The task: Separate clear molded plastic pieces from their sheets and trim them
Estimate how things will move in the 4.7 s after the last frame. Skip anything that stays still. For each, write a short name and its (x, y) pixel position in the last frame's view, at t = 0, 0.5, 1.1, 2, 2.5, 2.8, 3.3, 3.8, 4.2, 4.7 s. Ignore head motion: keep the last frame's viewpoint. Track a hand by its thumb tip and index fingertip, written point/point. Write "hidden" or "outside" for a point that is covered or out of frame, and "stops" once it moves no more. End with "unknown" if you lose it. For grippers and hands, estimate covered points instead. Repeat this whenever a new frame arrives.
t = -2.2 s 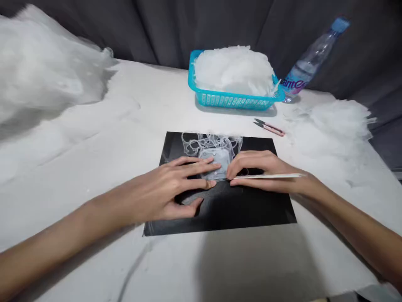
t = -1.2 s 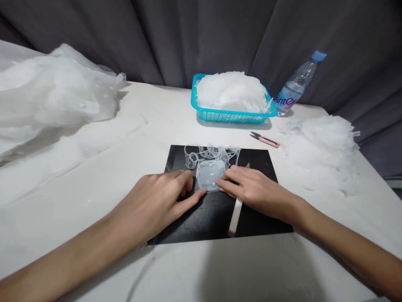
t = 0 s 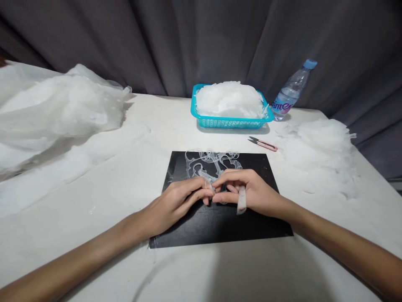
clear molded plastic piece: (209, 180) (213, 178) (225, 164) (213, 179) (215, 177) (213, 179) (248, 152) (216, 201) (207, 198) (210, 196)
metal tweezers: (242, 199) (234, 222) (247, 173) (231, 219) (233, 212) (229, 219) (277, 148) (238, 240) (228, 188) (230, 183)
left hand: (206, 191)/(209, 201) (212, 197)/(212, 201) (205, 195)/(205, 204) (216, 176)/(213, 191) (215, 183)/(213, 194) (213, 189)/(210, 201) (206, 183)/(194, 194) (218, 183)/(220, 177) (218, 191)/(217, 179) (216, 189)/(210, 182)
right hand: (211, 200)/(212, 192) (220, 192)/(214, 191) (242, 165)/(244, 170) (224, 187)/(224, 192) (226, 178)/(227, 182) (223, 189)/(213, 184) (261, 136)/(259, 147) (212, 219)/(213, 198) (218, 185)/(219, 189) (220, 180)/(219, 184)

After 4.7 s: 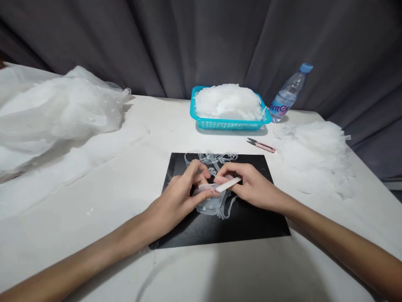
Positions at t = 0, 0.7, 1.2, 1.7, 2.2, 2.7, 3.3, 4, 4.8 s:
clear molded plastic piece: (209, 198) (207, 186) (217, 208) (210, 187) (209, 190) (210, 190) (217, 192) stops
metal tweezers: (229, 185) (234, 192) (236, 165) (246, 176) (236, 198) (236, 200) (244, 162) (233, 170) (233, 170)
pink thread snips: (261, 145) (261, 145) (261, 145) (261, 145) (261, 145) (261, 145) (261, 145) (261, 143) (235, 172)
tangle of plastic trimmings: (212, 161) (211, 159) (219, 160) (228, 160) stops
left hand: (215, 191)/(210, 183) (211, 178)/(210, 181) (211, 202)/(213, 205) (208, 178)/(205, 180) (214, 191)/(214, 187) (215, 189)/(213, 187) (216, 189)/(217, 189) (215, 183)/(212, 188) (215, 188)/(216, 189)
right hand: (219, 181)/(218, 186) (221, 181)/(214, 179) (238, 163)/(235, 167) (231, 175)/(230, 168) (221, 192)/(222, 188) (223, 194)/(222, 189) (238, 170)/(241, 176) (261, 146)/(264, 148) (235, 176)/(228, 176)

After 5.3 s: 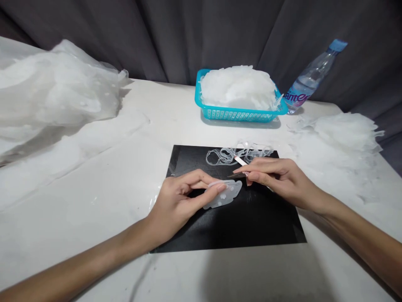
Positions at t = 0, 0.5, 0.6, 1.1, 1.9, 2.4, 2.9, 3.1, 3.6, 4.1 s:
pink thread snips: (244, 174) (243, 178) (242, 178) (242, 180) (241, 180) (241, 180) (240, 180) (242, 176) (245, 166) (257, 166)
left hand: (221, 187)/(221, 192) (222, 189)/(219, 194) (222, 190)/(219, 194) (223, 192)/(222, 193) (223, 190)/(219, 193) (222, 189)/(219, 191) (222, 189)/(221, 191) (223, 187)/(221, 189) (224, 187)/(224, 186) (223, 185)/(223, 168)
right hand: (246, 175)/(240, 185) (246, 181)/(240, 190) (246, 181)/(238, 188) (244, 182)/(232, 182) (243, 181)/(231, 181) (242, 182)/(230, 181) (240, 181)/(231, 187) (243, 177)/(237, 190) (243, 171)/(235, 167) (245, 175)/(244, 166)

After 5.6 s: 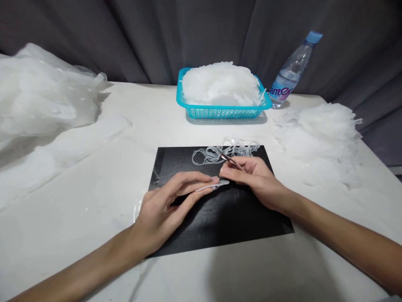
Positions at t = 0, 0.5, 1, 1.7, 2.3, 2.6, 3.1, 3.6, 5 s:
clear molded plastic piece: (214, 185) (209, 187) (209, 184) (206, 187) (206, 185) (206, 185) (209, 190) (209, 191) (205, 201)
pink thread snips: (232, 162) (239, 171) (235, 164) (219, 171) stops
left hand: (208, 191)/(208, 180) (209, 192)/(208, 181) (206, 181)/(198, 170) (202, 181)/(196, 172) (200, 179)/(196, 174) (201, 187)/(197, 180) (197, 213)/(216, 197) (220, 226)/(219, 209) (208, 191)/(207, 188)
right hand: (219, 174)/(226, 182) (216, 185)/(216, 183) (226, 170)/(226, 169) (230, 174)/(220, 167) (222, 183)/(217, 184) (224, 181)/(216, 179) (224, 187)/(217, 175) (221, 185)/(216, 174) (217, 191)/(216, 185)

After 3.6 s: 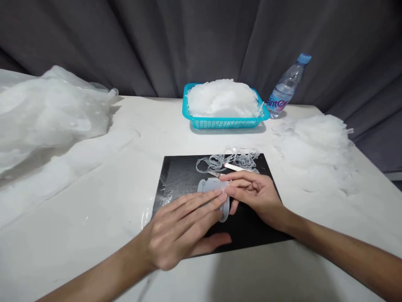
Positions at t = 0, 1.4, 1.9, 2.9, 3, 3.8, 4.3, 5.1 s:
clear molded plastic piece: (214, 197) (211, 207) (217, 211) (214, 202) (213, 200) (208, 192) (282, 62) hidden
pink thread snips: (222, 176) (222, 176) (222, 176) (222, 176) (222, 176) (222, 176) (222, 176) (228, 182)
left hand: (225, 230)/(224, 213) (213, 197)/(212, 194) (214, 198)/(214, 199) (210, 187)/(196, 184) (211, 189)/(198, 185) (197, 170)/(185, 173) (199, 181)/(190, 189) (221, 192)/(231, 180)
right hand: (226, 191)/(220, 181) (221, 196)/(221, 192) (223, 195)/(220, 192) (231, 173)/(219, 182) (233, 171)/(220, 180) (216, 185)/(214, 181) (294, 62)/(288, 68) (238, 168)/(233, 156)

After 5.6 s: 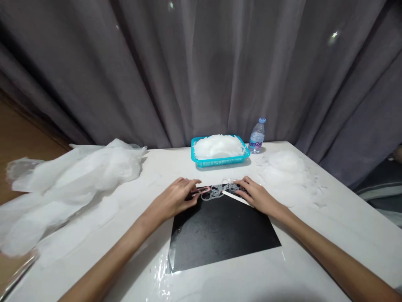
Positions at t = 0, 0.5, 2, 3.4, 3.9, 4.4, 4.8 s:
metal tweezers: (239, 199) (240, 197) hidden (245, 225) (227, 269) (271, 274) (258, 275)
pink thread snips: (200, 191) (196, 177) (192, 175) stops
clear molded plastic sheet: hidden hidden (119, 211) (205, 241) (204, 240) (211, 243) (207, 247)
left hand: (197, 195)/(202, 185) (197, 178)/(195, 180) (145, 190)/(139, 187) (201, 197)/(195, 190) (205, 208)/(202, 195) (205, 210)/(199, 201) (201, 213)/(197, 202)

